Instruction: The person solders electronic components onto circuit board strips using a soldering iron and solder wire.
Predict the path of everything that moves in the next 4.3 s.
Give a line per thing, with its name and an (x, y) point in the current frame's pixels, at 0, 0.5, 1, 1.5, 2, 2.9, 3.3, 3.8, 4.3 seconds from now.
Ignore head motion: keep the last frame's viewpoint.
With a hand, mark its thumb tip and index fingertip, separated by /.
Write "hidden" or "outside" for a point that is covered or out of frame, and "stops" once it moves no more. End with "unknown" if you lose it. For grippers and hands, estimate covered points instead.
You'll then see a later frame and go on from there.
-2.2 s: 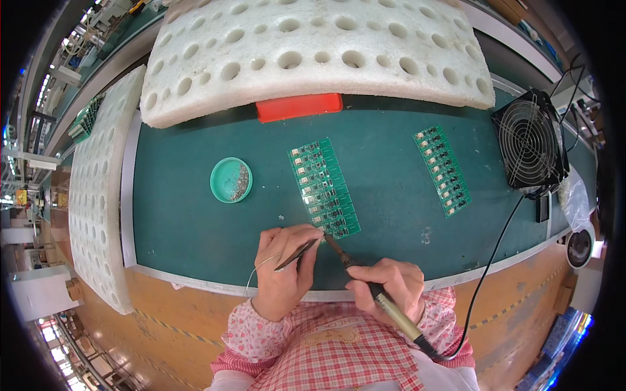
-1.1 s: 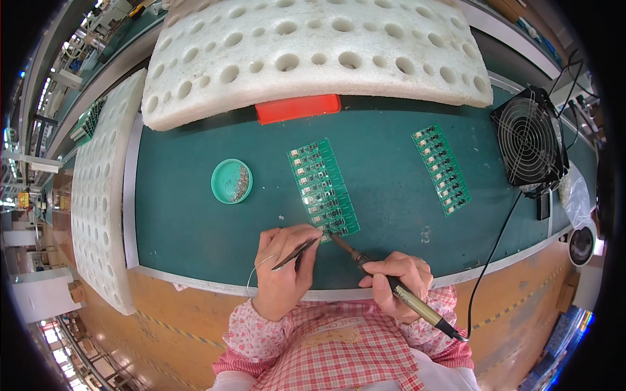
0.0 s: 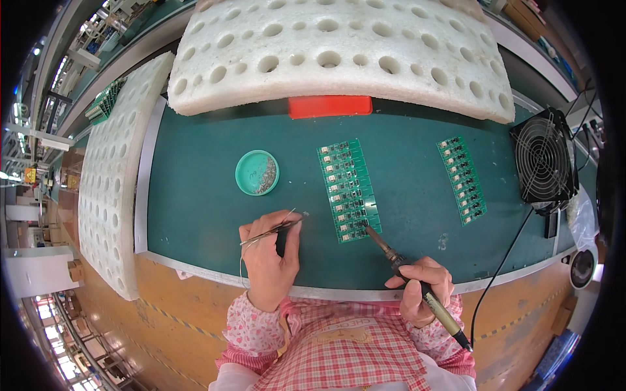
soldering iron: (419, 284) (419, 285) (419, 286) (420, 286) (421, 287) (414, 297) stops
metal tweezers: (269, 233) (271, 233) (272, 234) (273, 236) (271, 241) (312, 261) stops
solder wire: (252, 242) (254, 243) (253, 244) (253, 244) (255, 247) (283, 262) stops
left hand: (295, 227)/(295, 218) (298, 224)/(297, 218) (296, 225)/(296, 220) (295, 224)/(297, 220) (296, 229)/(298, 220) (332, 248)/(338, 240) stops

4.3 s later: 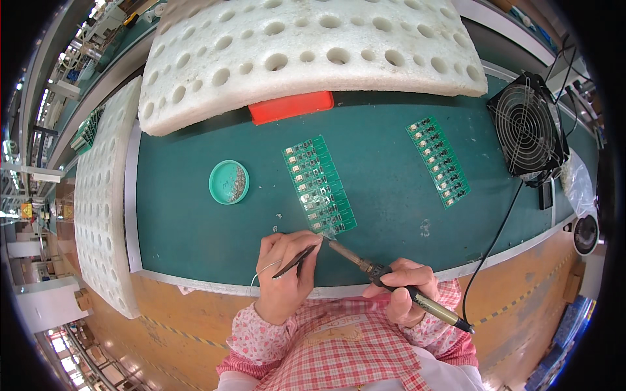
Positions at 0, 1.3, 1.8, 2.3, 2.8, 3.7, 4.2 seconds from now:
soldering iron: (399, 285) (382, 304) (380, 275) (343, 235) (400, 252) (448, 286) (439, 289)
metal tweezers: (294, 262) hidden (291, 266) (265, 254) (239, 240) stops
solder wire: (266, 267) hidden (262, 267) (204, 253) (277, 276) (337, 266) (342, 266)
wide green circuit board strip: (319, 187) (319, 187) (319, 187) (330, 183) (356, 190) stops
right hand: (388, 290)/(386, 276) (364, 289)/(364, 285) (360, 275)/(361, 265) (340, 250)/(320, 229) (380, 271)/(374, 254) (430, 277)/(437, 273) (420, 277)/(425, 275)

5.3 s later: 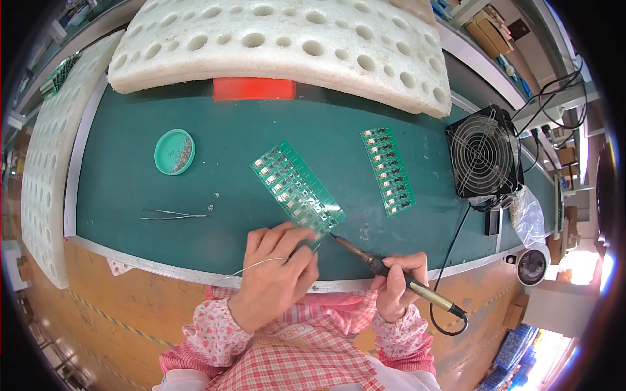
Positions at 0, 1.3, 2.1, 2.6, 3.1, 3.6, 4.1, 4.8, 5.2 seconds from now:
soldering iron: (395, 277) (391, 282) (351, 302) (376, 292) (367, 287) (340, 300) (386, 270) (382, 266) (387, 270)
solder wire: (268, 260) (249, 255) (261, 256) (253, 252) (257, 250) (259, 251) (257, 247) (259, 246) (248, 242)
left hand: (308, 258)/(303, 262) (294, 257)/(285, 263) (300, 256)/(294, 257) (297, 255)/(289, 252) (299, 247)/(291, 247) (297, 248)/(292, 244) (298, 246)/(290, 247) (298, 245)/(292, 243) (291, 242)/(283, 243)
right hand: (390, 265)/(389, 263) (380, 270)/(383, 267) (333, 282)/(335, 279) (350, 279)/(357, 274) (343, 270)/(348, 265) (326, 279)/(325, 273) (368, 257)/(372, 254) (363, 250)/(367, 251) (361, 256)/(368, 253)

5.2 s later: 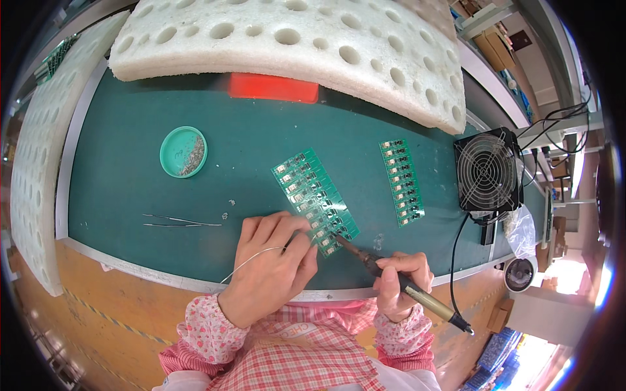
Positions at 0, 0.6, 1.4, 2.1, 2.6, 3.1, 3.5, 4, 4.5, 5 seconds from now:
soldering iron: (400, 281) (382, 285) (372, 289) (379, 285) (366, 284) (341, 301) (387, 276) (386, 267) (388, 255) (391, 245)
solder wire: (262, 251) (264, 250) (264, 285) (245, 252) (251, 252) stops
left hand: (306, 251)/(299, 253) (306, 248)/(301, 243) (307, 282)/(304, 277) (297, 250)/(287, 258) (299, 248)/(290, 253) (302, 247)/(293, 250) stops
right hand: (376, 267)/(382, 264) (355, 269)/(362, 263) (349, 280)/(355, 271) (351, 267)/(365, 262) (338, 271)/(350, 265) (323, 278)/(331, 278) (360, 262)/(372, 259) (360, 253)/(373, 251) (378, 242)/(378, 243) (388, 230)/(386, 234)

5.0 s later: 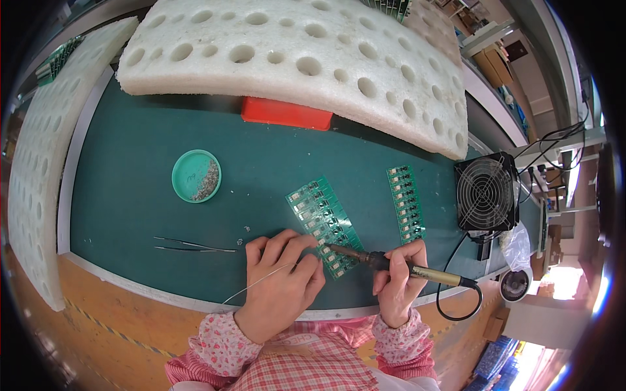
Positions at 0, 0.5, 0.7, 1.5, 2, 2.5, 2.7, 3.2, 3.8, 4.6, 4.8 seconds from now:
soldering iron: (396, 267) (399, 280) (413, 278) (382, 292) (358, 310) (409, 292) (415, 289) (395, 302) (376, 309) (398, 296) (389, 295)
solder wire: (265, 277) (264, 275) (265, 276) (265, 271) (265, 272) (246, 249) (256, 259) (275, 273) (280, 274) (272, 267) (272, 267)
wide green circuit board strip: (326, 227) (326, 227) (326, 227) (326, 227) (326, 227) (328, 229) (339, 238) (345, 241) stops
left hand: (313, 267)/(306, 271) (313, 267)/(306, 271) (313, 269)/(307, 274) (310, 260)/(304, 261) (309, 260)/(304, 260) (299, 239)/(290, 243) (307, 246)/(300, 248) (316, 268)/(313, 268) (322, 266)/(317, 266) (316, 259)/(311, 260) (317, 259)/(312, 260)
right hand: (394, 253)/(392, 256) (387, 264)/(389, 267) (410, 265)/(408, 266) (354, 278)/(368, 274) (338, 287)/(345, 284) (389, 282)/(398, 278) (413, 279)/(408, 278) (369, 288)/(382, 285) (352, 293)/(363, 291) (371, 282)/(384, 278) (362, 283)/(376, 278)

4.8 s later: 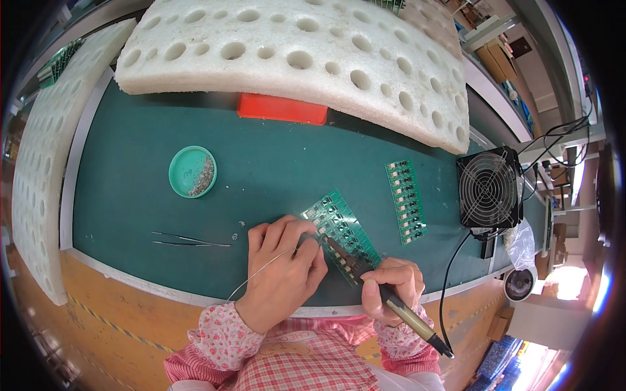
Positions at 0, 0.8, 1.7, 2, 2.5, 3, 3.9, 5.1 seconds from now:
soldering iron: (384, 292) (379, 305) (370, 299) (379, 305) (386, 285) (371, 287) (357, 274) (368, 278)
solder wire: (268, 262) (266, 262) (270, 260) (263, 257) (259, 253) (263, 255) (272, 291) (247, 253)
left hand: (313, 254)/(307, 255) (310, 258)/(304, 256) (311, 252)/(308, 249) (309, 253)/(305, 252) (307, 246)/(302, 242) (307, 244)/(304, 240) (317, 290)/(309, 289) (302, 244)/(294, 253)
right hand: (357, 279)/(371, 275) (351, 287)/(361, 286) (345, 279)/(355, 279) (349, 282)/(360, 280) (357, 268)/(370, 264) (343, 270)/(356, 267) (337, 280)/(338, 270) (340, 263)/(351, 261)

